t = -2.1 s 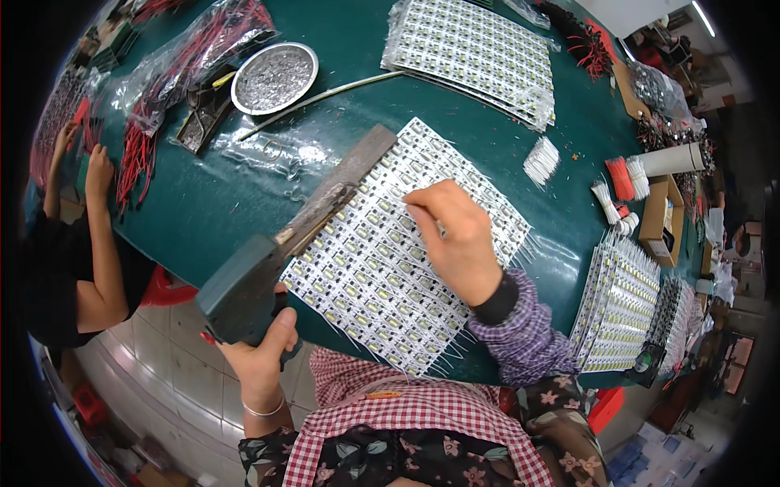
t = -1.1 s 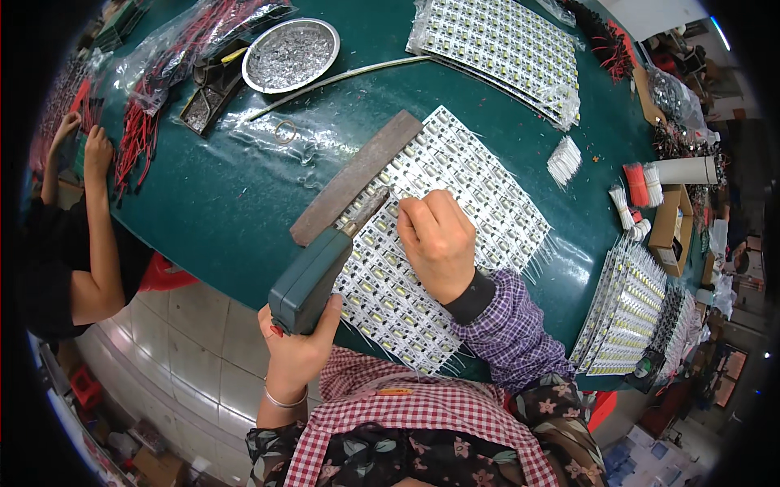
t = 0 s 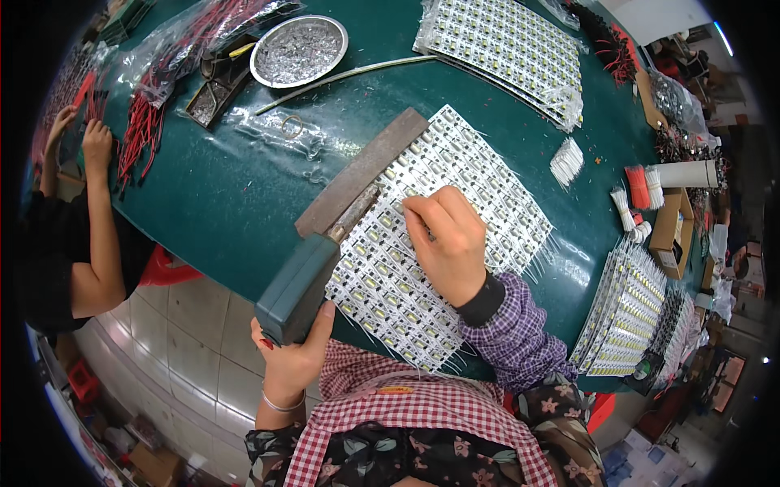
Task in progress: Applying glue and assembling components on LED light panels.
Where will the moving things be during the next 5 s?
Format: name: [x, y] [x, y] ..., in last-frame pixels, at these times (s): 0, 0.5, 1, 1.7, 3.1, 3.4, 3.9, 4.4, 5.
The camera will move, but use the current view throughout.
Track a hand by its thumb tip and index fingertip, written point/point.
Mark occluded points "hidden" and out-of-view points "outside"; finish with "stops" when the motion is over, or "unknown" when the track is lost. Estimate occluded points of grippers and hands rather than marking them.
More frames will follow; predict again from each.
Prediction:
dark green soldering gun: [310, 268] [317, 268] [306, 274] [309, 272] [316, 271] [310, 274] [300, 277] [309, 283] [295, 286]
short white wire: [401, 202] [397, 200] [397, 201] [397, 201] [389, 208] [389, 208] [388, 211] [386, 214] hidden
left hand: [328, 306]/[316, 291] [332, 306]/[322, 296] [322, 311]/[310, 296] [325, 309]/[315, 296] [331, 310]/[321, 299] [326, 313]/[314, 298] [321, 317]/[310, 305] [324, 318]/[314, 312] [311, 320]/[298, 301]
right hand: [413, 213]/[415, 209] [408, 211]/[410, 207] [408, 211]/[411, 209] [409, 211]/[411, 209] [401, 217]/[405, 221] [401, 218]/[405, 224] [410, 230]/[412, 228] [396, 220]/[399, 218] [399, 221]/[403, 222]

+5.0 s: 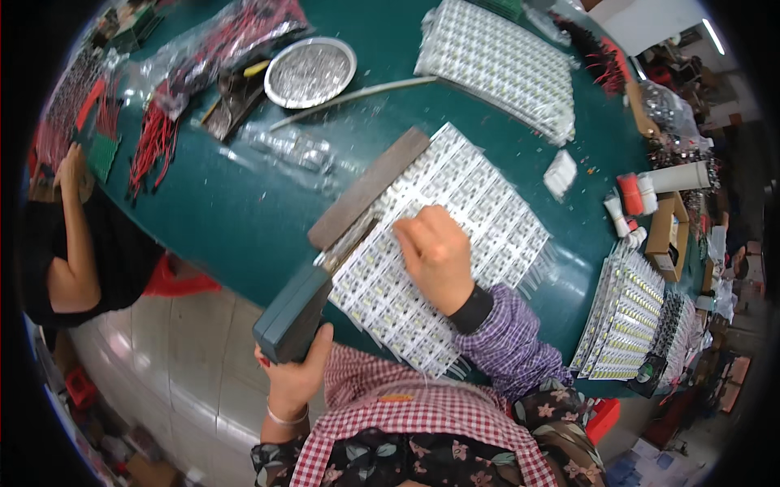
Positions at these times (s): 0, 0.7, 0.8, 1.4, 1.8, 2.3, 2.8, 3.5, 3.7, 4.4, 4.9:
dark green soldering gun: [305, 295] [278, 276] [275, 274] [278, 271] [279, 274] [282, 267] [274, 270] [260, 276] [254, 280] [270, 291] [291, 301]
short white wire: hidden hidden hidden hidden hidden hidden hidden [421, 190] [379, 205] [375, 227] [379, 229]
left hand: [320, 328]/[307, 309] [307, 323]/[302, 294] [305, 325]/[300, 294] [304, 320]/[302, 288] [312, 320]/[301, 291] [315, 316]/[306, 286] [305, 315]/[296, 286] [296, 323]/[269, 282] [289, 326]/[259, 287] [302, 331]/[270, 288] [318, 335]/[296, 305]
right hand: [403, 232]/[407, 233] [548, 203]/[553, 197] [548, 204]/[555, 196] [549, 195]/[555, 188] [551, 188]/[553, 190] [554, 189]/[555, 189] [548, 193]/[547, 195] [442, 193]/[439, 190] [392, 213]/[391, 207] [392, 238]/[388, 231] [399, 237]/[392, 230]

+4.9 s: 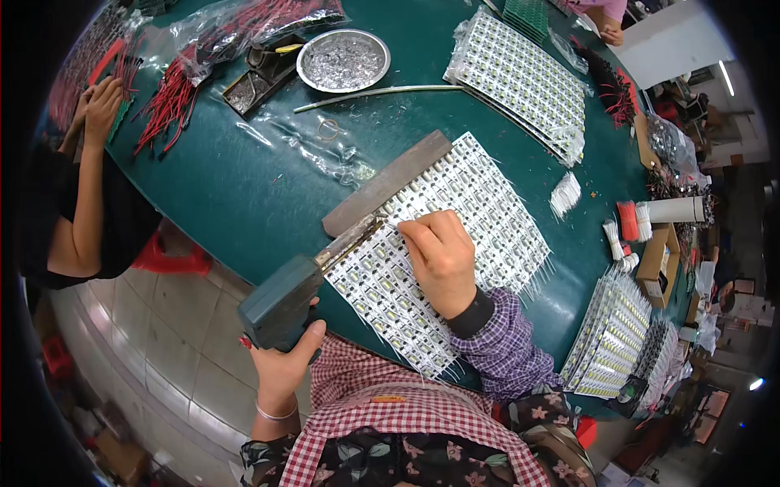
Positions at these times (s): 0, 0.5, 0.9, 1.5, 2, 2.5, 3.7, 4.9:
dark green soldering gun: [295, 287] [304, 295] [318, 288] [315, 288] [323, 286] [314, 290] [309, 292] [313, 298]
left hand: [319, 325]/[299, 292] [323, 327]/[307, 309] [329, 325]/[317, 302] [328, 324]/[315, 303] [333, 317]/[320, 307] [329, 320]/[317, 309] [327, 324]/[312, 310] [328, 331]/[316, 321]

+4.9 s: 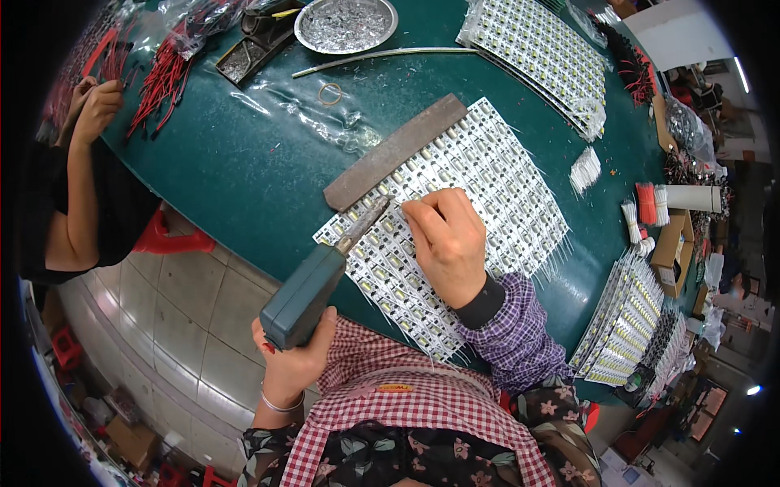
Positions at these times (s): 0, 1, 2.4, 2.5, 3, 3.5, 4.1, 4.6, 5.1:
dark green soldering gun: [316, 276] [307, 279] [304, 285] [304, 285] [294, 287] [287, 282] [276, 267] [275, 274] [270, 284]
short white wire: [399, 205] [391, 212] [390, 215] [390, 215] [389, 217] hidden hidden hidden hidden
left hand: [331, 311]/[319, 301] [323, 315]/[310, 300] [321, 320]/[308, 308] [321, 320]/[307, 308] [316, 322]/[301, 308] [308, 315]/[289, 293] [308, 309]/[279, 273] [309, 313]/[287, 286] [306, 317]/[282, 293]
right hand: [416, 217]/[413, 208] [405, 219]/[405, 217] [402, 222]/[404, 220] [401, 221]/[403, 221] [403, 222]/[405, 223] [423, 221]/[426, 219] [562, 185]/[569, 188] [566, 185]/[573, 187] [447, 210]/[449, 206]

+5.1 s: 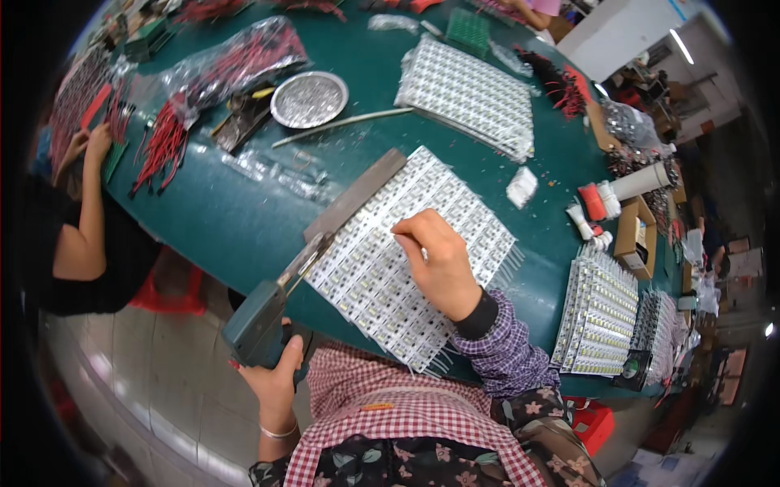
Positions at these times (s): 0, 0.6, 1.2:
dark green soldering gun: [266, 310] [289, 314] [292, 314]
short white wire: [388, 233] [354, 256] [354, 260]
left hand: [297, 337]/[276, 318] [307, 344]/[293, 326] [307, 343]/[296, 333]
right hand: [401, 236]/[402, 232] [366, 266]/[369, 266] [363, 267]/[370, 272]

